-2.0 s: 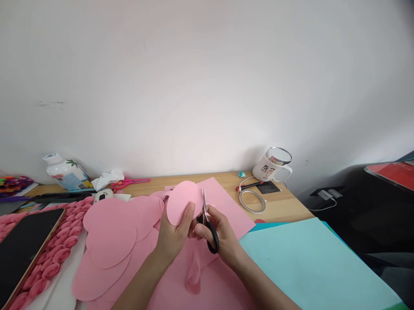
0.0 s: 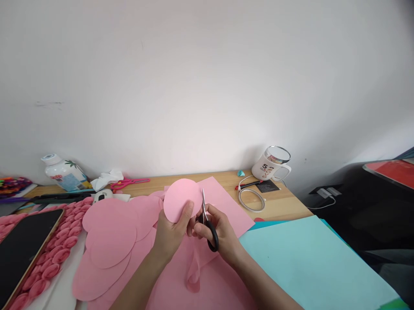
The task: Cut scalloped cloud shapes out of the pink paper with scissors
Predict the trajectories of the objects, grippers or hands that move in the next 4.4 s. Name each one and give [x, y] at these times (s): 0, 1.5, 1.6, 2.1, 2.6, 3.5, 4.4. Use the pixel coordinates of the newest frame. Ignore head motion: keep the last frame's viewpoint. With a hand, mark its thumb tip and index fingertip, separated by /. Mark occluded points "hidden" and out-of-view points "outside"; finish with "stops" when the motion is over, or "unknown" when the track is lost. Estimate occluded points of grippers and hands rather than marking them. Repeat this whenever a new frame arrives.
black-handled scissors: [206, 224] [209, 221] [208, 221] [209, 221] [209, 222] [221, 211] [217, 213]
left hand: [194, 204]/[193, 227] [192, 204]/[189, 230] [192, 205]/[189, 229] [193, 205]/[189, 231] [192, 204]/[189, 227] [197, 208]/[189, 226] [190, 202]/[184, 214]
right hand: [194, 227]/[200, 221] [194, 226]/[200, 223] [194, 226]/[201, 223] [194, 225]/[201, 226] [194, 225]/[203, 230] [210, 205]/[211, 211] [202, 210]/[207, 207]

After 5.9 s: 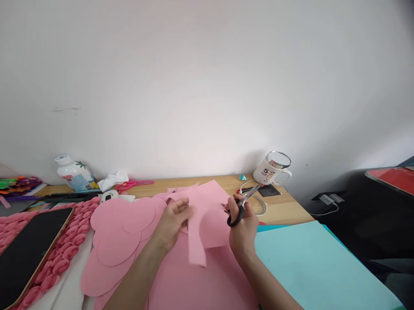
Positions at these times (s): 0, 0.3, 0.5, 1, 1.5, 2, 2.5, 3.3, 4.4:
black-handled scissors: [240, 205] [231, 213] [210, 221] [209, 216] [218, 211] [236, 218] [223, 213] [212, 222] [208, 228]
curled pink paper scrap: [195, 232] [170, 201] [170, 204] [167, 215] hidden hidden hidden hidden hidden
pink paper sheet with curved cutouts: [212, 214] [200, 201] [201, 201] [196, 204] [191, 202] [199, 196] [189, 175] [183, 178] [188, 188]
left hand: [197, 209]/[194, 202] [168, 197]/[167, 194] [169, 198]/[169, 195] [166, 207]/[173, 199] [211, 302]/[223, 294] [189, 206]/[191, 206] [171, 189]/[163, 198] [182, 196]/[181, 199] [197, 208]/[196, 201]
right hand: [230, 198]/[233, 199] [217, 211]/[224, 203] [205, 218]/[207, 213] [207, 217]/[207, 214] [206, 210]/[213, 206] [224, 207]/[234, 203] [209, 207]/[214, 201] [201, 224]/[204, 224] [193, 233]/[199, 220]

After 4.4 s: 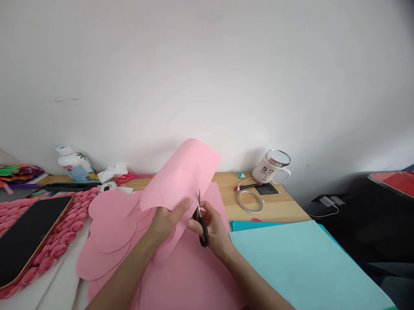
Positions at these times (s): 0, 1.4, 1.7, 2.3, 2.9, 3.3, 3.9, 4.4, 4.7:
pink paper sheet with curved cutouts: [183, 181] [187, 182] [187, 182] [188, 181] [191, 184] stops
left hand: [192, 201]/[191, 195] [194, 202]/[190, 193] [194, 202]/[190, 192] [194, 203]/[193, 207] [196, 202]/[194, 193] [196, 203]/[195, 196] [195, 202]/[200, 209] [191, 201]/[191, 193] [191, 202]/[191, 195]
right hand: [185, 224]/[193, 213] [192, 223]/[204, 212] [191, 221]/[203, 213] [191, 220]/[204, 214] [196, 222]/[199, 204] [193, 222]/[198, 205] [191, 222]/[203, 211] [193, 226]/[197, 206] [193, 225]/[198, 206]

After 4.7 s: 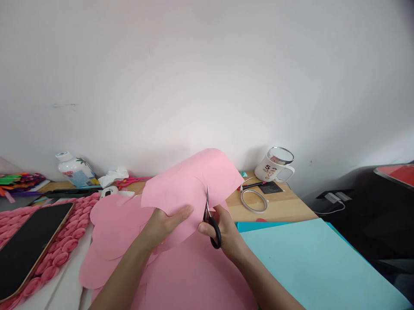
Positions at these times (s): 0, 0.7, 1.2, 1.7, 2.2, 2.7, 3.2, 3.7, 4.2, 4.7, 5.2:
black-handled scissors: [210, 220] [210, 220] [210, 220] [209, 220] [208, 221] [208, 222] [208, 223] [207, 223] [207, 225] [219, 214] [211, 219]
pink paper sheet with curved cutouts: [193, 187] [191, 189] [192, 191] [192, 190] [190, 191] [191, 192] [191, 194] [190, 194] [188, 194] [200, 186] [200, 192]
left hand: [193, 205]/[194, 197] [193, 205]/[201, 211] [190, 209]/[194, 207] [188, 209]/[191, 213] [183, 210]/[188, 203] [182, 213]/[186, 201] [182, 216]/[186, 197] [180, 216]/[184, 193] [178, 218]/[182, 195] [168, 201]/[182, 195] [186, 194]/[203, 197]
right hand: [197, 229]/[201, 209] [195, 226]/[200, 211] [195, 231]/[202, 222] [195, 229]/[210, 231] [195, 230]/[204, 234] [194, 233]/[202, 229] [195, 235]/[202, 225] [199, 235]/[202, 228] [197, 236]/[198, 228] [209, 212]/[216, 226] [198, 221]/[203, 222]

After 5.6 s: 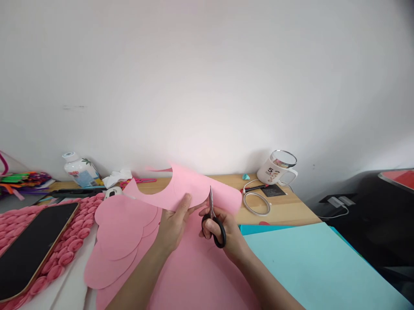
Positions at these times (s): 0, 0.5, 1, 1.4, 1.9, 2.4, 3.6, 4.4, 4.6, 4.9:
pink paper sheet with curved cutouts: [194, 191] [204, 191] [205, 191] [204, 191] [205, 191] [205, 189] [206, 188] [206, 184] stops
left hand: [193, 193]/[200, 191] [196, 199]/[195, 186] [197, 201]/[195, 188] [197, 201]/[195, 188] [198, 203]/[197, 196] [196, 203]/[196, 204] [195, 201]/[194, 191] [196, 204]/[196, 203] stops
right hand: [203, 220]/[202, 217] [208, 218]/[207, 219] [204, 220]/[210, 219] [204, 217]/[209, 219] [203, 219]/[209, 220] [205, 216]/[206, 219] [203, 218]/[210, 225] [204, 219]/[208, 220] stops

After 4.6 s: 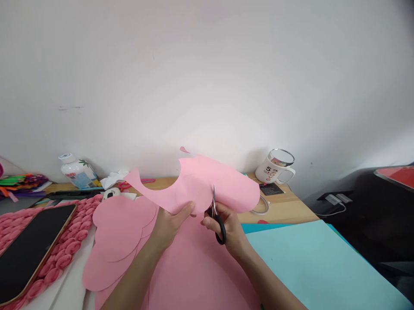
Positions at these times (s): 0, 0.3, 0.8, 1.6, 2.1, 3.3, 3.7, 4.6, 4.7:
pink paper sheet with curved cutouts: [204, 184] [204, 184] [207, 183] [210, 183] [210, 184] [213, 181] [212, 181] [211, 183] [207, 183]

